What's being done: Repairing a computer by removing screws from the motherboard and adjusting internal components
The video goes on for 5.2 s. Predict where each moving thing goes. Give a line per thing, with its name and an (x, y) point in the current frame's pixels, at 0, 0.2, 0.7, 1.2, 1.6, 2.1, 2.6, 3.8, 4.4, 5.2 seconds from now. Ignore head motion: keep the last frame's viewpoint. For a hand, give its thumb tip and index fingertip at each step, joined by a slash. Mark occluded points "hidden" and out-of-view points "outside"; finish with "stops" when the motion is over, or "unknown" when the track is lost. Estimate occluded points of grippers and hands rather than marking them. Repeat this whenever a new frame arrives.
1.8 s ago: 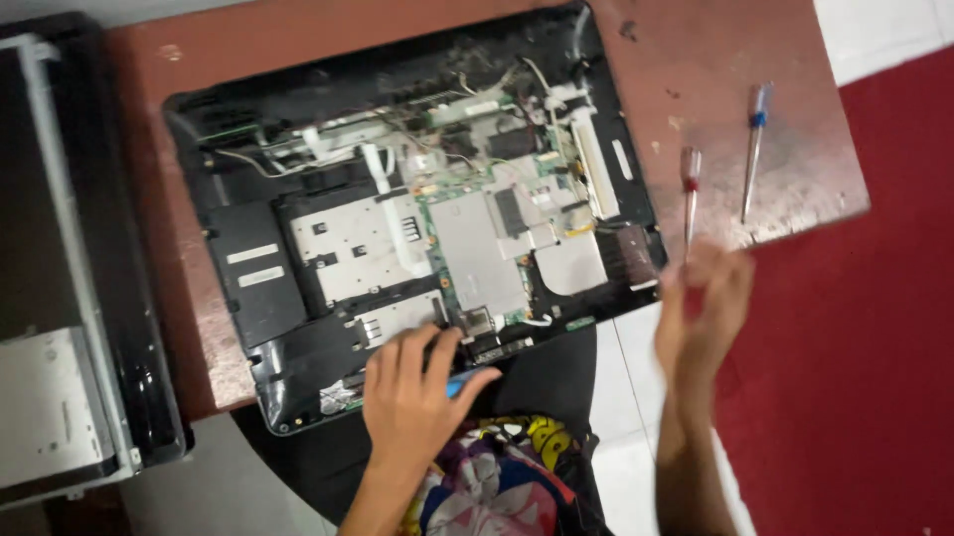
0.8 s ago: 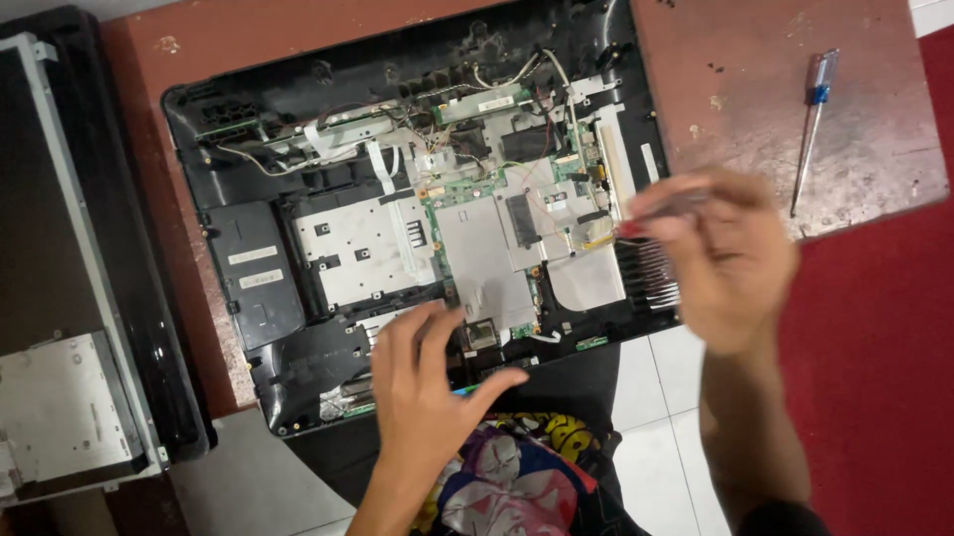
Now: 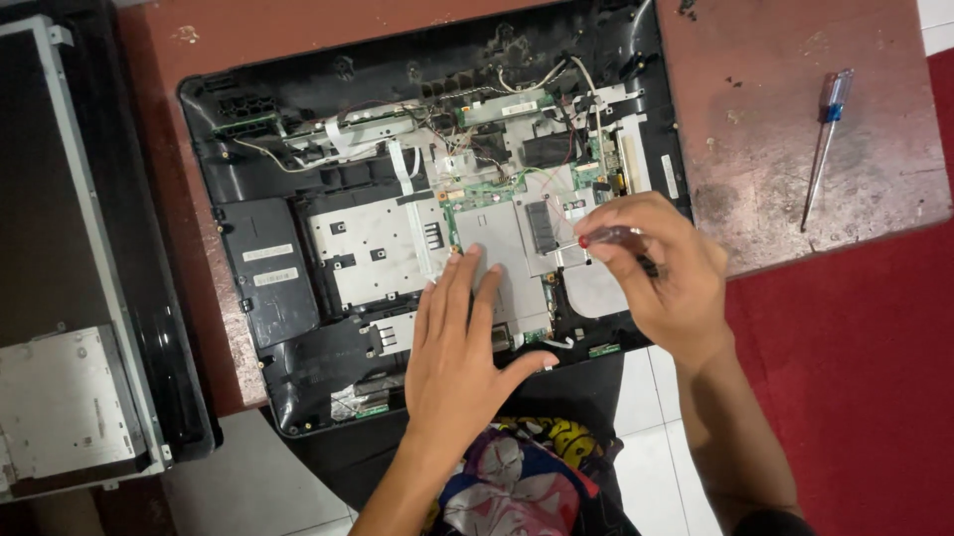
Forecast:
red-handled screwdriver: (584, 241) (574, 253) (576, 261) (582, 260) (578, 256) (572, 261) (583, 265) stops
right hand: (597, 244)/(606, 222) (583, 258)/(572, 239) (591, 269)/(586, 256) (609, 256)/(601, 253) (609, 258)/(617, 242) (594, 264)/(591, 251) (617, 263)/(610, 254) (589, 278)/(601, 256) (607, 275)/(603, 256) (615, 278)/(585, 268)

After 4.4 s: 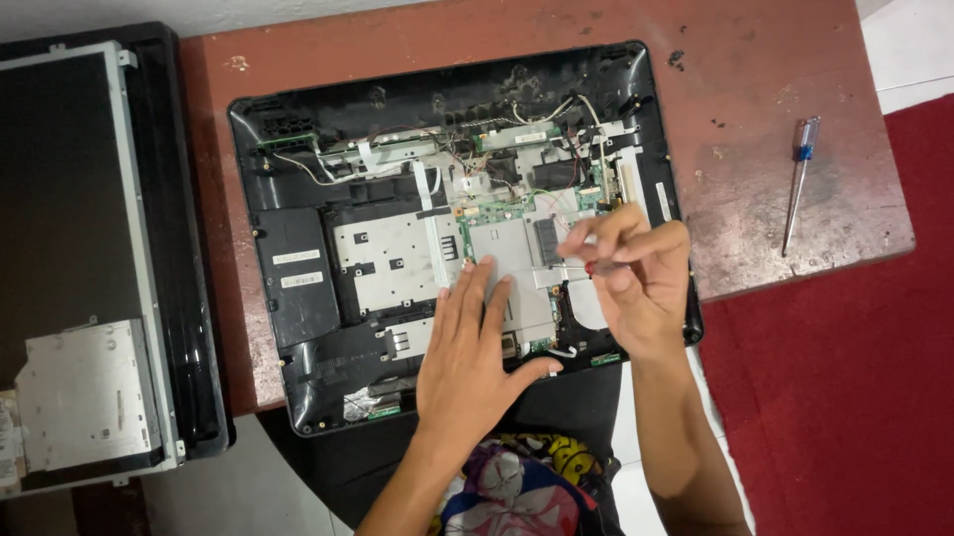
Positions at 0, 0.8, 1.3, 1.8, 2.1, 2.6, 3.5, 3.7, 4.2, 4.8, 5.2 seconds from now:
red-handled screwdriver: (590, 268) (590, 270) (590, 266) (583, 266) (591, 266) (590, 264) (557, 192) (560, 195) (552, 197) (566, 188) (559, 196)
right hand: (617, 272)/(613, 257) (623, 275)/(597, 268) (618, 274)/(611, 263) (617, 268)/(573, 267) (616, 271)/(619, 255) (624, 260)/(596, 265) (591, 171)/(563, 175) (584, 182)/(558, 142) (562, 192)/(579, 173) (594, 173)/(588, 165) (587, 175)/(551, 182)

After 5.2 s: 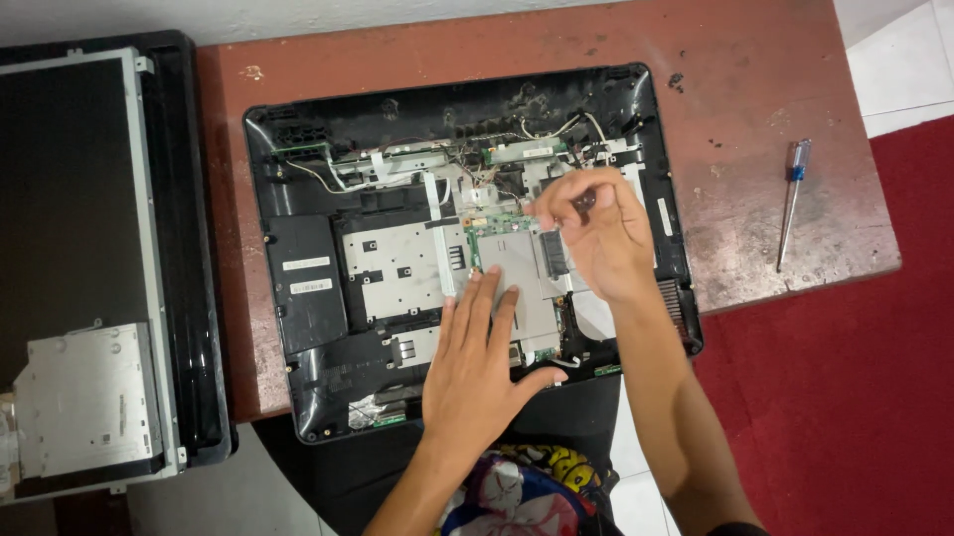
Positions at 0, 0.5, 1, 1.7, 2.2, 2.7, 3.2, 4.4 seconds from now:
red-handled screwdriver: (572, 211) (574, 213) (576, 209) (575, 212) (580, 213) (576, 208) (672, 220) (720, 190)
right hand: (600, 192)/(565, 198) (600, 199)/(564, 211) (605, 200)/(573, 207) (600, 196)/(558, 194) (608, 200)/(578, 205) (600, 197)/(578, 199) (581, 250)/(617, 244) (681, 199)/(710, 198)

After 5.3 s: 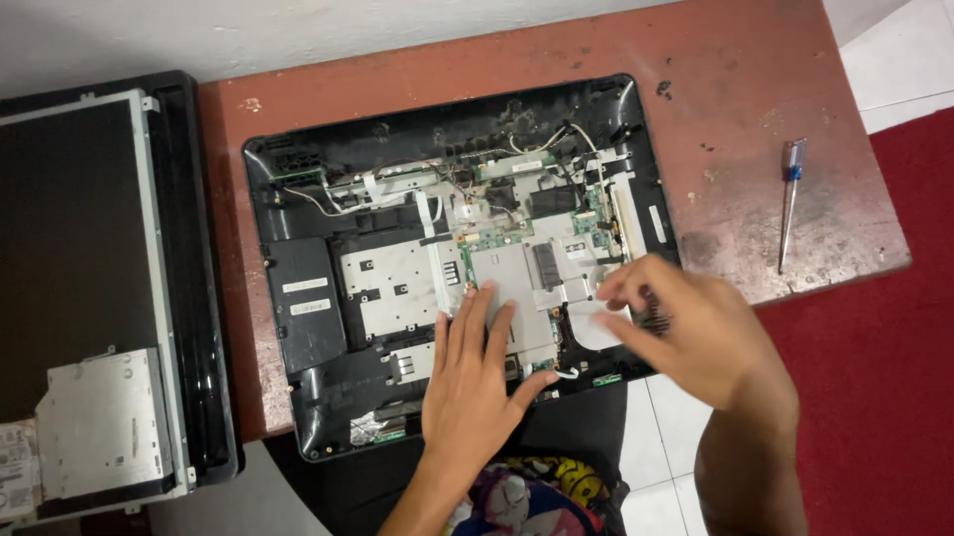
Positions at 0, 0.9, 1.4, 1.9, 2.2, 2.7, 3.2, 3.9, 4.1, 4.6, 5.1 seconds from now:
red-handled screwdriver: (648, 302) (600, 221) (586, 215) (576, 222) (583, 212) (582, 215) (582, 218) (584, 217) (589, 214) (586, 215) (584, 220)
right hand: (604, 322)/(627, 308) (645, 175)/(643, 203) (626, 170)/(617, 202) (596, 211)/(591, 200) (614, 191)/(590, 180) (610, 198)/(577, 204) (616, 199)/(595, 204) (618, 195)/(577, 205) (608, 211)/(600, 207) (621, 188)/(594, 200) (610, 212)/(596, 206)

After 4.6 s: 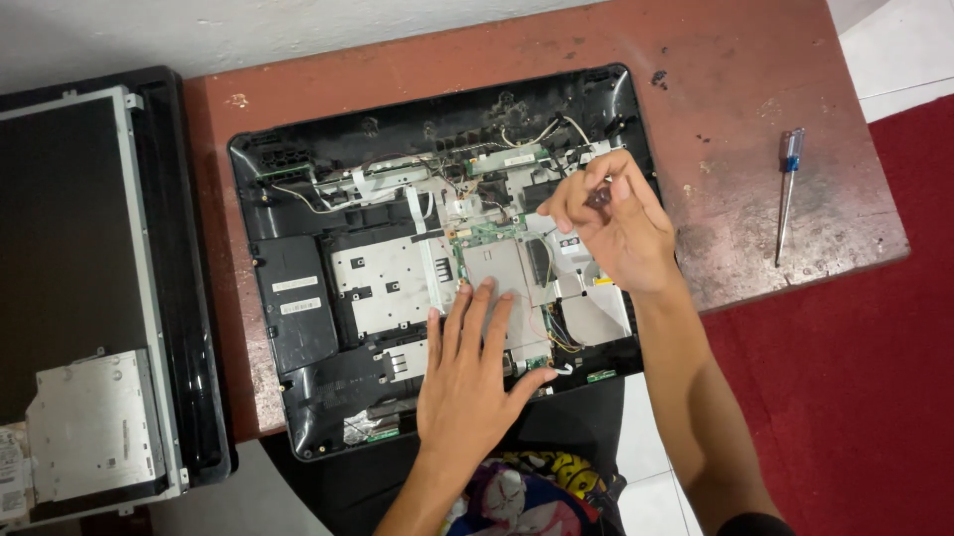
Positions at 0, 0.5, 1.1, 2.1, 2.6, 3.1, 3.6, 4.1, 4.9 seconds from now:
red-handled screwdriver: (583, 208) (581, 214) (675, 202) (691, 225) (677, 224) stops
silver metal motherboard shield plate: (538, 286) (538, 286) (538, 286) (538, 286) (538, 286) (538, 286) (535, 283) (528, 281) (142, 303)
left hand: (556, 370)/(509, 297) (557, 371)/(509, 298) (556, 371)/(506, 295) (608, 376)/(590, 316) (382, 380)/(347, 356) (400, 369)/(357, 346) (398, 370)/(355, 347) (396, 374)/(355, 349) (371, 393)/(327, 358)
right hand: (618, 180)/(591, 192) (607, 205)/(593, 199) (765, 215)/(739, 201) (714, 267)/(715, 261) (715, 266)/(716, 256) (554, 300)/(544, 246) (535, 286)/(517, 252) (527, 283)/(510, 250) (116, 297)/(63, 258)

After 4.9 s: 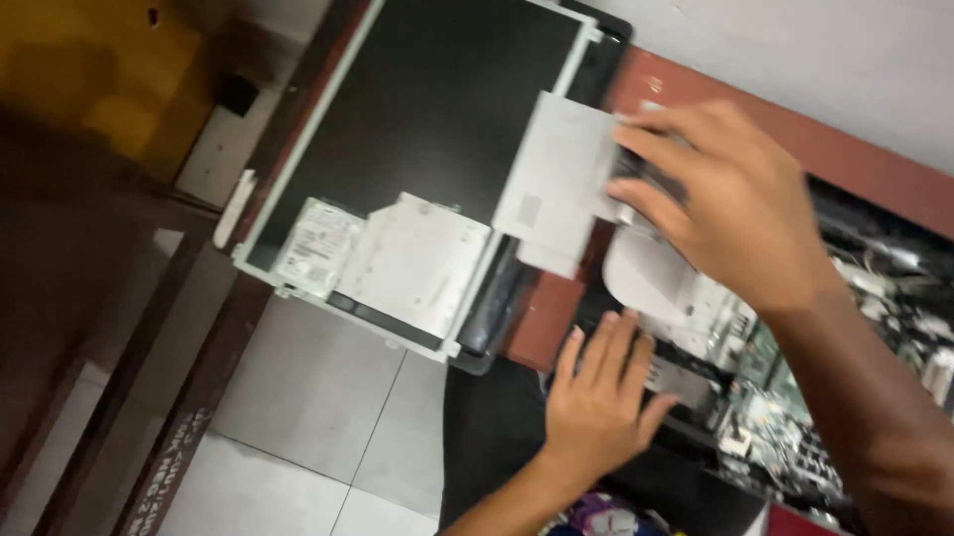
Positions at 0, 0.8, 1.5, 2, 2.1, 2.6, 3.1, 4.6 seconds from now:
silver metal motherboard shield plate: (611, 201) (466, 123) (450, 150) stops
left hand: (678, 394)/(647, 335) (664, 384)/(641, 342) (665, 373)/(642, 332) (665, 381)/(639, 335) (668, 382)/(641, 333) (674, 385)/(650, 331) (689, 390)/(661, 332) (767, 425)/(745, 369)
right hand: (614, 185)/(620, 134) (469, 108)/(478, 65) (454, 134)/(459, 100) (562, 113)/(575, 52) (696, 168)/(721, 104) (884, 476)/(896, 467) (888, 468)/(882, 454) (872, 459)/(878, 453)

